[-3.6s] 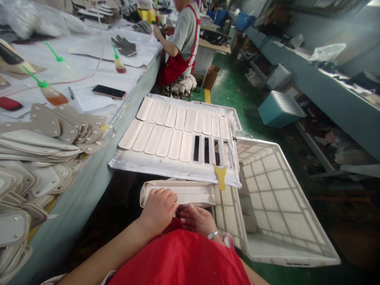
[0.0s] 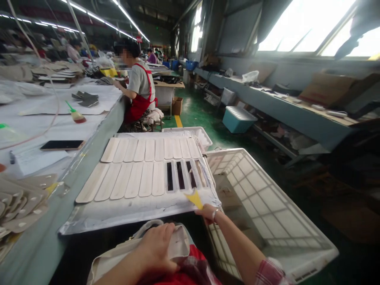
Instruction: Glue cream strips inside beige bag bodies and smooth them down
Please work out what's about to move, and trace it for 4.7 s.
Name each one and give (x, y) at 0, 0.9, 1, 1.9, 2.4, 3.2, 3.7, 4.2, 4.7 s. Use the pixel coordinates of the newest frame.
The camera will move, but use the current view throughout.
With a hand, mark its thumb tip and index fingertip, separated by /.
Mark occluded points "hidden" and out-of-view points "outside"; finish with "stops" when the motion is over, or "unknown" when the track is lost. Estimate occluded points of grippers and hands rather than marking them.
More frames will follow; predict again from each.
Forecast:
beige bag body with handles: (141, 255) (151, 255) (148, 257) (142, 264) (139, 267) (139, 263) (144, 260) (139, 261) (140, 261)
yellow plastic scraper: hidden (188, 229) (188, 230) (190, 218) (190, 220) (180, 216) (187, 208) (223, 263) outside
left hand: (178, 265)/(176, 228) (175, 223)/(173, 222) (169, 202)/(170, 212) unknown

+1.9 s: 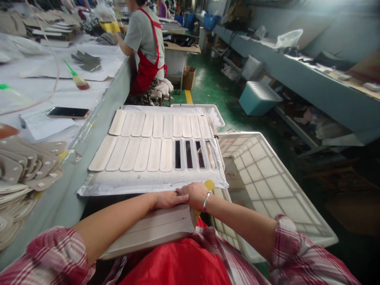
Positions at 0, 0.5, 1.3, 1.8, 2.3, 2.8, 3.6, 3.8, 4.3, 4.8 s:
beige bag body with handles: (152, 232) (149, 235) (149, 232) (153, 229) (149, 230) (150, 230) (152, 231) (151, 230) (146, 228) (145, 227)
yellow plastic scraper: (202, 199) (202, 201) (191, 197) (196, 186) (226, 234) (216, 263) (213, 246) (213, 242) (204, 241) (193, 239)
right hand: (177, 194)/(183, 196) (176, 195)/(183, 198) (165, 196)/(174, 197) (175, 180)/(177, 178) (209, 215)/(212, 222) (223, 279)/(203, 260) unknown

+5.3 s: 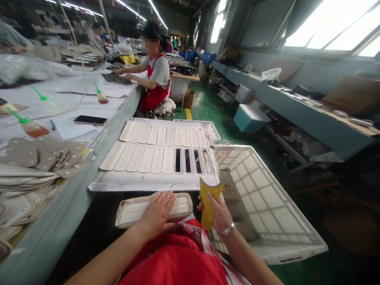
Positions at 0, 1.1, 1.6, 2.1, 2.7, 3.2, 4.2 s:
beige bag body with handles: (154, 209) (155, 209) (152, 207) (155, 208) (155, 210) (151, 209) (150, 219)
yellow plastic scraper: (209, 201) (158, 186) (130, 184) (125, 187) (132, 192) (145, 194) (115, 256)
left hand: (174, 224)/(177, 197) (106, 200)/(122, 194) (105, 203)/(127, 196) (107, 208)/(125, 205) (114, 209)/(120, 204) (115, 199)/(127, 195) (102, 203)/(127, 199)
right hand: (206, 195)/(204, 195) (160, 187)/(158, 182) (110, 188)/(125, 186) (101, 203)/(119, 197) (108, 199)/(124, 198) (125, 194)/(138, 195) (113, 246)/(121, 246)

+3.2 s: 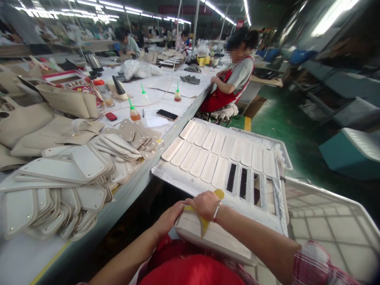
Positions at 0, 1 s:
beige bag body with handles: (214, 237) (213, 250)
yellow plastic scraper: (205, 211) (179, 271)
left hand: (181, 204)/(189, 202) (175, 205)/(191, 210)
right hand: (188, 202)/(196, 206) (181, 261)/(183, 262)

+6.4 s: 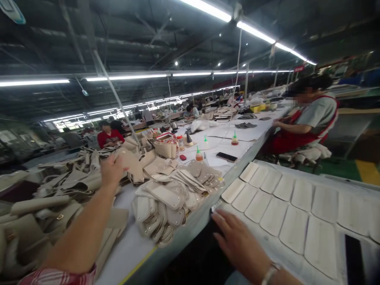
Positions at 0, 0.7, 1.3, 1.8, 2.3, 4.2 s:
beige studded base panel: hidden (140, 190) (212, 212) outside outside outside
beige studded base panel: hidden (138, 196) (104, 156) (139, 210) stops
right hand: (218, 234)/(212, 217) (158, 198)/(168, 179) (213, 186)/(214, 193) (286, 256)/(281, 256) outside outside

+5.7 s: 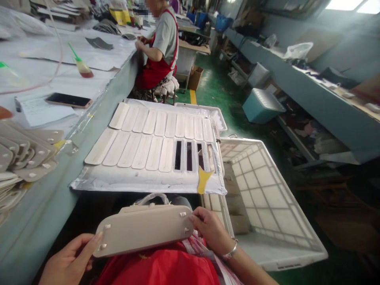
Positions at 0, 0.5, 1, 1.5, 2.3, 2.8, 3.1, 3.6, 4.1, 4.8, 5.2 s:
beige bag body with handles: (147, 208) (147, 208) (147, 208) (146, 212) (147, 211) (146, 238) (148, 235) (147, 236) (147, 234) (146, 232) (143, 235)
beige studded base panel: (144, 229) (146, 230) (148, 231) (145, 230) (145, 231) (138, 233) (137, 232) (136, 231) (137, 231) (140, 228) (135, 230)
right hand: (192, 216)/(193, 223) (191, 217)/(194, 223) (191, 218)/(196, 224) (193, 218)/(197, 222) (167, 228)/(174, 201) (111, 255)/(115, 216) (110, 254)/(113, 216) (101, 252)/(107, 216) (117, 256)/(118, 210) (151, 246)/(154, 210) (142, 247)/(143, 211)

